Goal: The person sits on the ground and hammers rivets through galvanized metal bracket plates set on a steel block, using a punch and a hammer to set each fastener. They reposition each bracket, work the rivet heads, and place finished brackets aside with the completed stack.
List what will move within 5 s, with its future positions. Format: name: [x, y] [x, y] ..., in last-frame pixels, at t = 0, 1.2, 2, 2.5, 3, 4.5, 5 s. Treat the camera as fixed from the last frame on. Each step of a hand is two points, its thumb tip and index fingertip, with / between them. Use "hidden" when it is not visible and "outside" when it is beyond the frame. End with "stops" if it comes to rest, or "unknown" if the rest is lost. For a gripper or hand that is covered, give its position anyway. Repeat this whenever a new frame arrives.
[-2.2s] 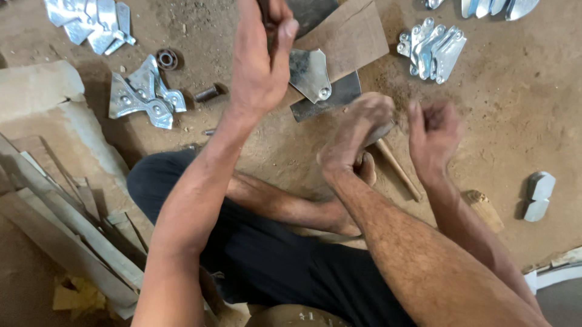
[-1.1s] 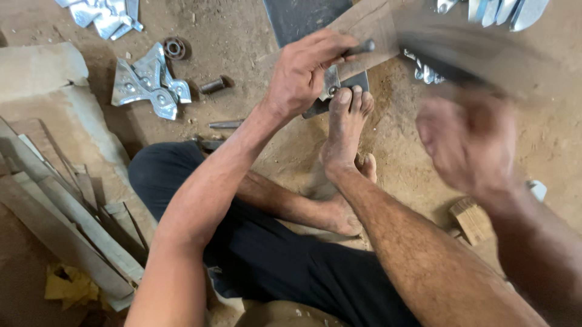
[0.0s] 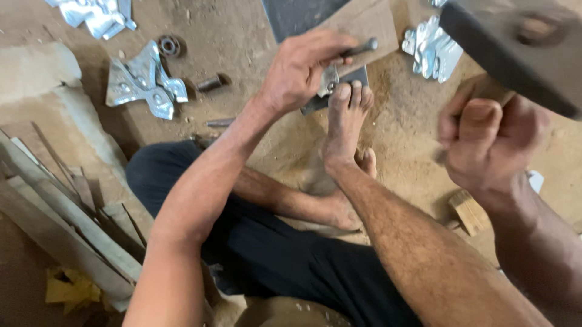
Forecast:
wooden-handled hammer: [498, 77] [485, 89] [445, 74] [451, 74] [406, 123] [398, 119] [494, 101]
long steel punch: [355, 51] [357, 60] [358, 65] [359, 67] [268, 6] [332, 25] [348, 38]
left hand: [318, 59]/[351, 39] [323, 68]/[353, 50] [320, 74]/[353, 57] [327, 73]/[353, 59] outside [322, 43]/[339, 27] [324, 49]/[344, 30]
right hand: [453, 100]/[444, 126] [451, 104]/[435, 118] [453, 101]/[438, 130] [440, 98]/[433, 133] [403, 132]/[409, 135] [403, 133]/[414, 124] [456, 125]/[437, 119]

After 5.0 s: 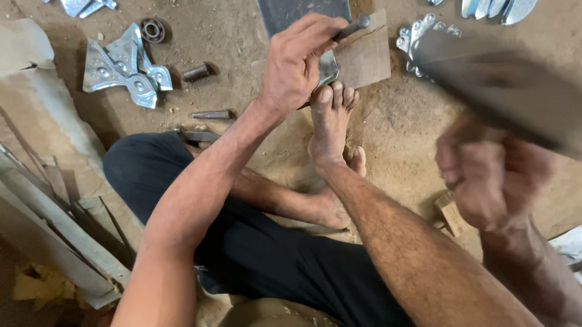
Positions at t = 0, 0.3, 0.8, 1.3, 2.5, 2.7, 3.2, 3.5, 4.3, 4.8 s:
wooden-handled hammer: [491, 104] [510, 48] [510, 62] [510, 64] [485, 76] [515, 81] [517, 84] [436, 64] [501, 98] [524, 91]
long steel punch: [346, 32] [347, 33] [352, 36] [354, 41] [356, 51] [358, 53] [359, 56] [356, 58] [339, 40] [343, 43]
left hand: [320, 43]/[341, 24] [320, 44]/[343, 25] [322, 46]/[346, 28] [321, 52]/[348, 34] [325, 60]/[350, 44] [325, 61]/[351, 44] [324, 66]/[350, 48] [327, 60]/[351, 45] [318, 46]/[336, 33] [318, 50]/[340, 37]
right hand: [452, 127]/[432, 120] [465, 101]/[439, 103] [469, 89]/[440, 111] [447, 109]/[447, 127] [449, 103]/[440, 131] [461, 109]/[451, 117] [457, 111]/[445, 130] [457, 112]/[441, 141] [475, 121]/[438, 140] [505, 149]/[470, 166]

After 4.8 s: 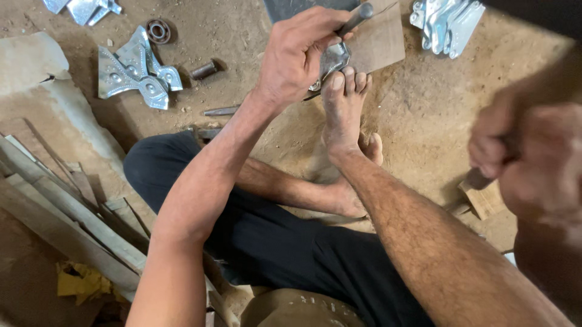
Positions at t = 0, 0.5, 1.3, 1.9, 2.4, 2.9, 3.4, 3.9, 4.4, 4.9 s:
wooden-handled hammer: [555, 59] [546, 109] [500, 116] [471, 107] [434, 100] [464, 62] [463, 38] [455, 31] [438, 36] [390, 136]
long steel punch: [350, 24] [355, 26] outside [288, 2] [304, 5] [336, 17] [342, 21] [347, 26] [350, 30] outside
small triangular metal bracket: [333, 58] [333, 58] [343, 31] [343, 52] [343, 52] [343, 52] [343, 52] [343, 52] [343, 52] [345, 47]
left hand: [324, 34]/[347, 17] [331, 42]/[347, 25] [323, 31]/[317, 12] [315, 7]/outside [307, 20]/outside [331, 24]/[339, 13] [334, 30]/[343, 18] [335, 35]/[349, 21] [334, 42]/[345, 28] [316, 44]/[298, 19]
right hand: [533, 125]/[494, 145] [535, 123]/[487, 142] [489, 146]/[447, 161] [464, 137]/[432, 155] [433, 127]/[423, 153] [452, 107]/[439, 115] [468, 104]/[465, 116] [459, 90]/[460, 107] [446, 98]/[447, 120] [414, 100]/[424, 88]

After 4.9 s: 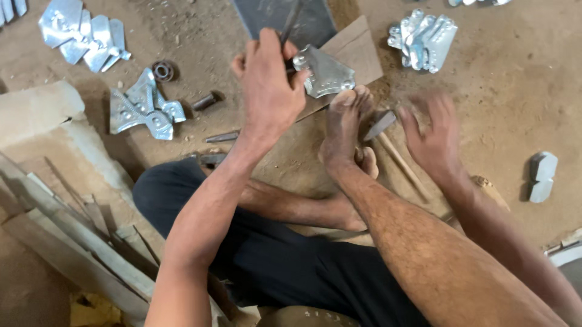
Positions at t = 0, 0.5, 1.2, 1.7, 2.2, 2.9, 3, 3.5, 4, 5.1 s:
wooden-handled hammer: [391, 150] [391, 150] [391, 150] [391, 150] [391, 150] [391, 150] [391, 150] [391, 150] [391, 150] [461, 125]
long steel punch: [289, 25] [283, 75] [273, 64] [238, 36] outside [252, 50] [253, 54] [229, 67] [239, 15] [328, 61]
small triangular metal bracket: [325, 74] [347, 78] [442, 47] stops
brown cardboard piece: [350, 59] [350, 59] [326, 62] [294, 31] outside [213, 7] stops
large hinged metal bracket: hidden hidden outside hidden hidden [310, 40] [309, 45] [299, 43] [305, 41] [313, 31]
left hand: [303, 72]/[284, 53] [325, 87]/[296, 87] [292, 108]/[274, 49] [272, 87]/[242, 27] [248, 17]/outside [280, 53]/[266, 46] [276, 53]/[263, 52] [275, 72]/[251, 71] [274, 43]/[255, 38] [319, 66]/[330, 48]
right hand: [402, 114]/[410, 102] [357, 78]/[358, 72] [472, 26]/[475, 21] unknown

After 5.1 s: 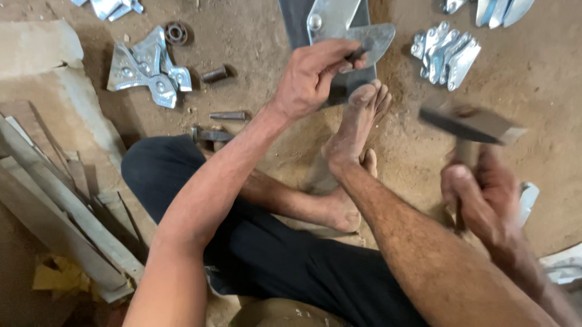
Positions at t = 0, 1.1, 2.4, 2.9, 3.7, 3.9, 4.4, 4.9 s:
wooden-handled hammer: [467, 144] [555, 194] [411, 139] [426, 129] [482, 74] [493, 46] [455, 113] [403, 138]
long steel punch: [353, 56] [360, 53] [346, 33] [335, 12] [361, 44] [364, 45] [343, 28] [357, 61]
large hinged metal bracket: [346, 27] [346, 27] [343, 18] [352, 16] [352, 16] [352, 16] [352, 16] [329, 16]
left hand: [342, 60]/[358, 44] [340, 61]/[364, 45] [348, 65]/[324, 28] [330, 31]/[341, 14] [343, 52]/[364, 35] [343, 53]/[367, 34] [340, 33]/[356, 14] [333, 72]/[343, 53]
right hand: [447, 165]/[444, 166] [368, 112]/[408, 77] [401, 145]/[410, 153] [415, 148]/[413, 159] [455, 116]/[447, 117] [446, 100]/[453, 86] [436, 147]/[433, 169] [396, 155]/[404, 164]

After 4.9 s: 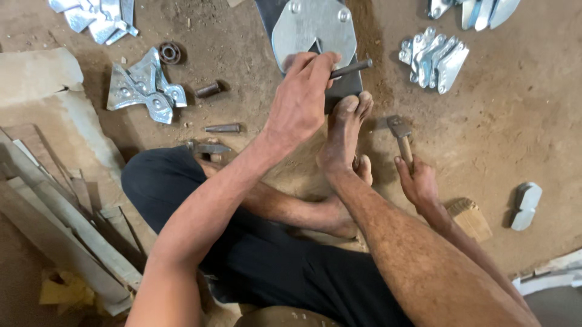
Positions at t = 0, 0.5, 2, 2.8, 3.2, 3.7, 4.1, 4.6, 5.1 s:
wooden-handled hammer: [403, 141] [422, 122] [441, 129] [393, 140] [368, 146] stops
long steel punch: [346, 70] [337, 37] [349, 56] [316, 50] [299, 47] [276, 61] stops
large hinged metal bracket: [315, 29] [313, 27] [313, 27] [324, 35] [330, 48] [306, 60] [301, 57] [308, 60] [308, 59]
left hand: [323, 82]/[332, 63] [334, 51]/[345, 36] [335, 58]/[350, 43] [290, 49]/[269, 34] [339, 110]/[303, 73] [322, 115]/[287, 80] [317, 113]/[286, 79] stops
right hand: [396, 158]/[404, 166] [417, 150]/[413, 158] [430, 157]/[430, 167] [327, 28]/outside [339, 70]/[346, 41] [317, 99]/[329, 39] stops

